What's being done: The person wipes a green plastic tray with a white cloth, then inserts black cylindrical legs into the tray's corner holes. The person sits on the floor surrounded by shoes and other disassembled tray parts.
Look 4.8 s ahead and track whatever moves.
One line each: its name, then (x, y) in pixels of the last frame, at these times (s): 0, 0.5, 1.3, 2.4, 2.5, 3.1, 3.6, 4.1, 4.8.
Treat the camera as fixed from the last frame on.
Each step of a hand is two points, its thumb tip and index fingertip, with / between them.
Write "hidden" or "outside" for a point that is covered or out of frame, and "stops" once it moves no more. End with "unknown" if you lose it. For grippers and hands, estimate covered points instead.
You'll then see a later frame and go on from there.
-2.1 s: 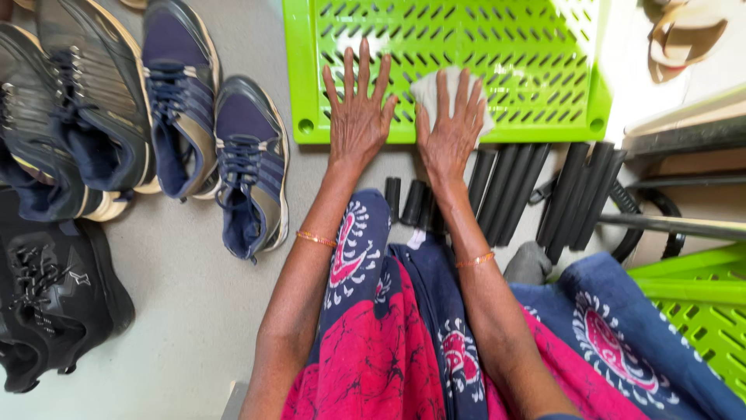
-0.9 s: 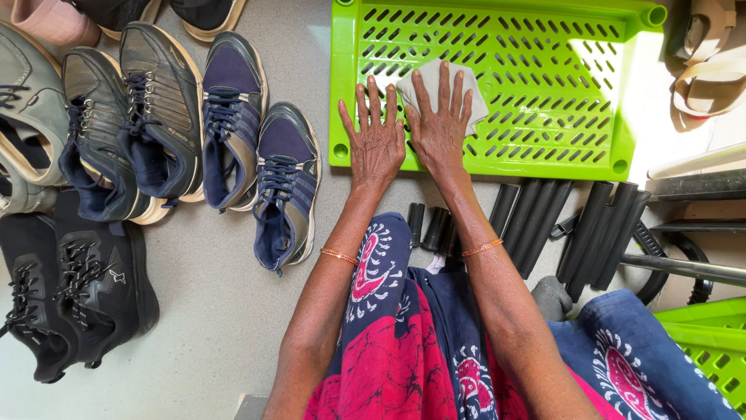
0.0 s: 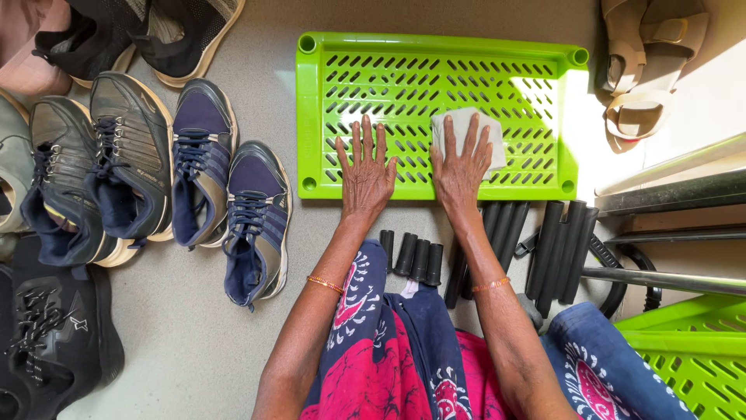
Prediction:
green plastic tray: (441, 118) (441, 118) (441, 118) (447, 123) (449, 125) (443, 138) (445, 134) (438, 109) (448, 113)
white cloth: (469, 139) (468, 101) (413, 94) (371, 131) (372, 146) (404, 188) (454, 189) (441, 146) (532, 113)
left hand: (393, 158)/(377, 121) (395, 161)/(379, 123) (355, 151)/(325, 122) (337, 160)/(310, 125) (335, 159)/(315, 124) (367, 165)/(356, 130) (371, 164)/(357, 129) (396, 201)/(383, 142) (386, 200)/(388, 144)
right hand: (433, 149)/(450, 118) (434, 102)/(453, 73) (393, 103)/(401, 72) (351, 157)/(345, 128) (352, 174)/(346, 147) (400, 208)/(386, 201) (460, 222)/(440, 199) (415, 166)/(422, 135) (503, 125)/(527, 96)

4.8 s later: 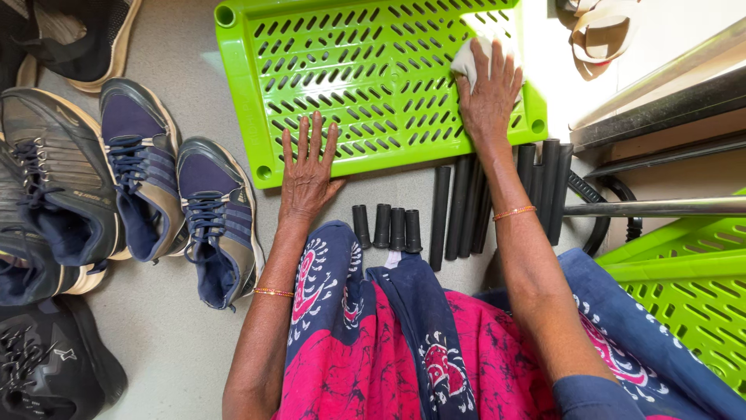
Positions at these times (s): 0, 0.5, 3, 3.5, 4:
green plastic tray: (382, 79) (392, 69) (370, 37) hidden hidden
white cloth: (485, 61) (484, 107) (451, 182) (447, 210) (447, 210)
left hand: (347, 184)/(333, 125) (350, 151)/(361, 126) (480, 37)/outside unknown
right hand: (456, 80)/(475, 43) (476, 123)/(482, 85) (409, 172)/(416, 151) (385, 201)/(389, 196) (348, 228)/(346, 212)

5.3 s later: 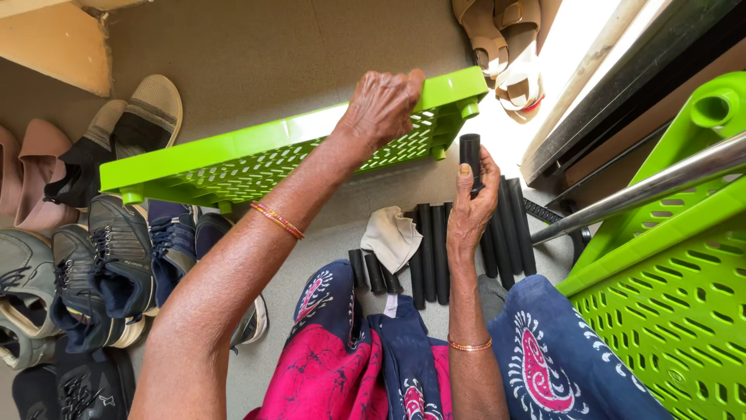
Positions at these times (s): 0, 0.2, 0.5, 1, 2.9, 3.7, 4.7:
white cloth: (392, 237) (392, 237) (392, 237) (392, 237) (388, 233) (511, 184) (472, 173)
short black cylindrical leg: (470, 161) (478, 149) (478, 152) (481, 154) (485, 149) (480, 148) (489, 152)
left hand: (395, 104)/(403, 93) (402, 111)/(416, 85) (457, 123)/(458, 74) (473, 104)/(446, 95) (472, 118)/(474, 87) (471, 119)/(496, 92) (469, 120)/(493, 92)
right hand: (465, 164)/(479, 148) (471, 154)/(487, 140) (471, 155)/(489, 140) (472, 157)/(493, 139) (376, 224)/(373, 212) (536, 179)/(542, 158) (501, 140)/(482, 139)

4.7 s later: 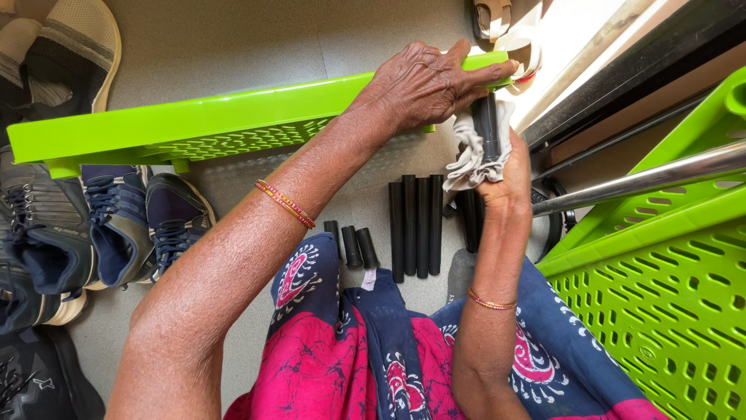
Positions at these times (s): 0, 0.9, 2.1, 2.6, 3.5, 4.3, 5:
white cloth: (476, 149) (472, 157) (365, 178) (349, 186) stops
left hand: (484, 90)/(515, 60) (485, 92)/(514, 60) (482, 86)/(506, 42) (487, 90)/(451, 70) (478, 81)/(449, 80) (477, 85)/(450, 82) (480, 85)/(460, 79)
right hand: (505, 113)/(483, 111) (509, 119)/(489, 113) (333, 193)/(333, 167) (467, 138)/(497, 135) (455, 128)/(463, 139) (453, 130)/(461, 137) (465, 133)/(471, 149)

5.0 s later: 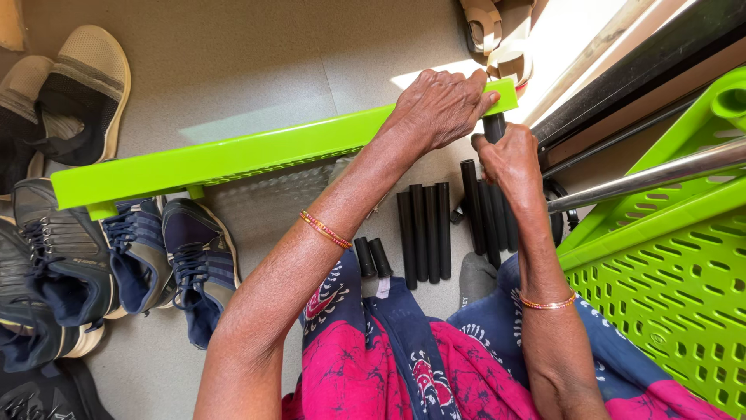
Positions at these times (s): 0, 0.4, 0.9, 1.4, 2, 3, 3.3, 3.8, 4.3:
green plastic tray: (288, 152) (292, 148) (288, 146) (286, 148) (293, 137) (293, 149) (296, 147) (294, 144) (315, 130)
short black cylindrical leg: (495, 135) (496, 137) (496, 129) (493, 129) (502, 129) (500, 139) (499, 141) (483, 144) (476, 142)
left hand: (495, 94)/(472, 88) (499, 96)/(473, 88) (504, 96)/(474, 85) (498, 95)/(466, 86) (503, 95)/(481, 84) (434, 122)/(438, 107) (434, 117)/(439, 106) (426, 119)/(432, 99) (239, 124)/(247, 111)
right hand: (479, 139)/(485, 154) (470, 140)/(485, 147) (482, 124)/(495, 133) (467, 128)/(481, 137) (480, 123)/(490, 139) (477, 137)/(485, 155) (472, 143)/(478, 150) (473, 138)/(503, 97) (483, 147)/(508, 129)

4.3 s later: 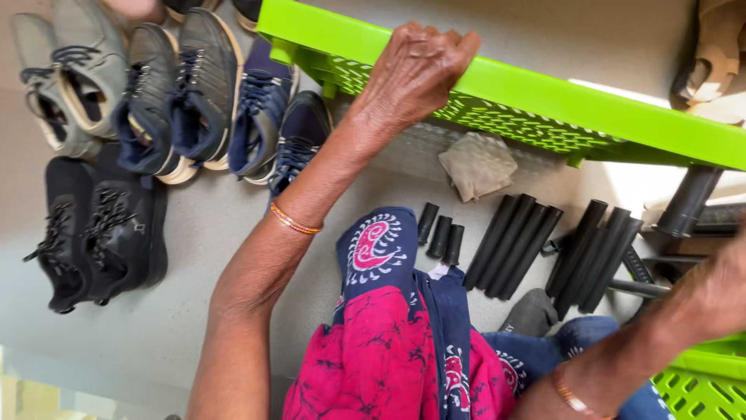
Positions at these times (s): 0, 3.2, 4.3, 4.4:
green plastic tray: (507, 103) (692, 64) (544, 86) (544, 89)
short black cylindrical leg: (689, 201) (521, 68) (409, 85) (411, 87)
short black cylindrical leg: (427, 223) (459, 208) outside outside
left hand: (438, 62)/(457, 53) (714, 65)/outside outside outside
right hand: (685, 209)/(722, 204) (453, 214)/(483, 201) outside outside

